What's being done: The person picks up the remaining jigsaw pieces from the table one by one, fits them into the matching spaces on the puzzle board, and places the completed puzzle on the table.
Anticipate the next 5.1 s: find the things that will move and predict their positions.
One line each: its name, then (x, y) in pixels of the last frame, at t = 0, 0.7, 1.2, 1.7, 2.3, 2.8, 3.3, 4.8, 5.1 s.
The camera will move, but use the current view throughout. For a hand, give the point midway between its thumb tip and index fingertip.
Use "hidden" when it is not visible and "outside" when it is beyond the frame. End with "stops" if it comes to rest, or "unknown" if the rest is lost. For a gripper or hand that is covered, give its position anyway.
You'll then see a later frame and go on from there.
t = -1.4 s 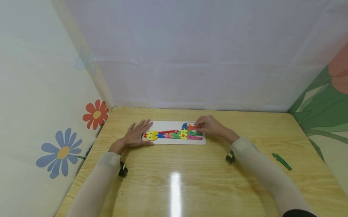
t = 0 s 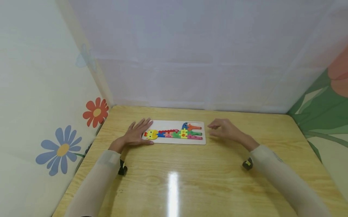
right hand: (203, 131) (212, 133) (220, 135) (227, 139) (235, 142) (241, 144) (248, 147) (266, 157) (269, 159)

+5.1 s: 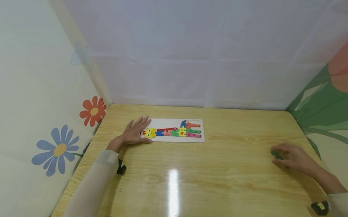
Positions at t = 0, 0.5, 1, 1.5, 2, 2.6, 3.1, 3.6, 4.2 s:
dark green leg-shaped jigsaw piece: (278, 157) (279, 157) (279, 157) (279, 157) (278, 158) (278, 157) (275, 153) (272, 148) (268, 142)
right hand: (268, 156) (269, 157) (270, 157) (270, 157) (271, 157) (270, 156) (269, 153) (265, 148) (260, 142)

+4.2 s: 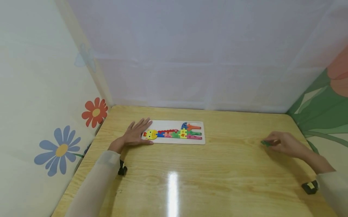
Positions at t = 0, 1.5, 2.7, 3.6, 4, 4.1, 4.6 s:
dark green leg-shaped jigsaw piece: (268, 144) (254, 134) (245, 127) (237, 124) (233, 122) (232, 122) (227, 121)
right hand: (261, 145) (246, 135) (237, 129) (229, 125) (225, 124) (224, 123) (219, 122)

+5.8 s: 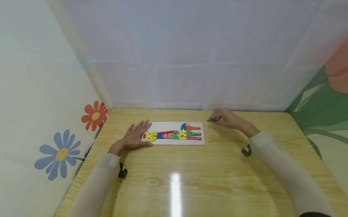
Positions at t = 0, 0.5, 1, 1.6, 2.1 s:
dark green leg-shaped jigsaw piece: (213, 121) (208, 121) (205, 120) (200, 120) hidden
right hand: (206, 122) (201, 123) (198, 122) (193, 122) unknown

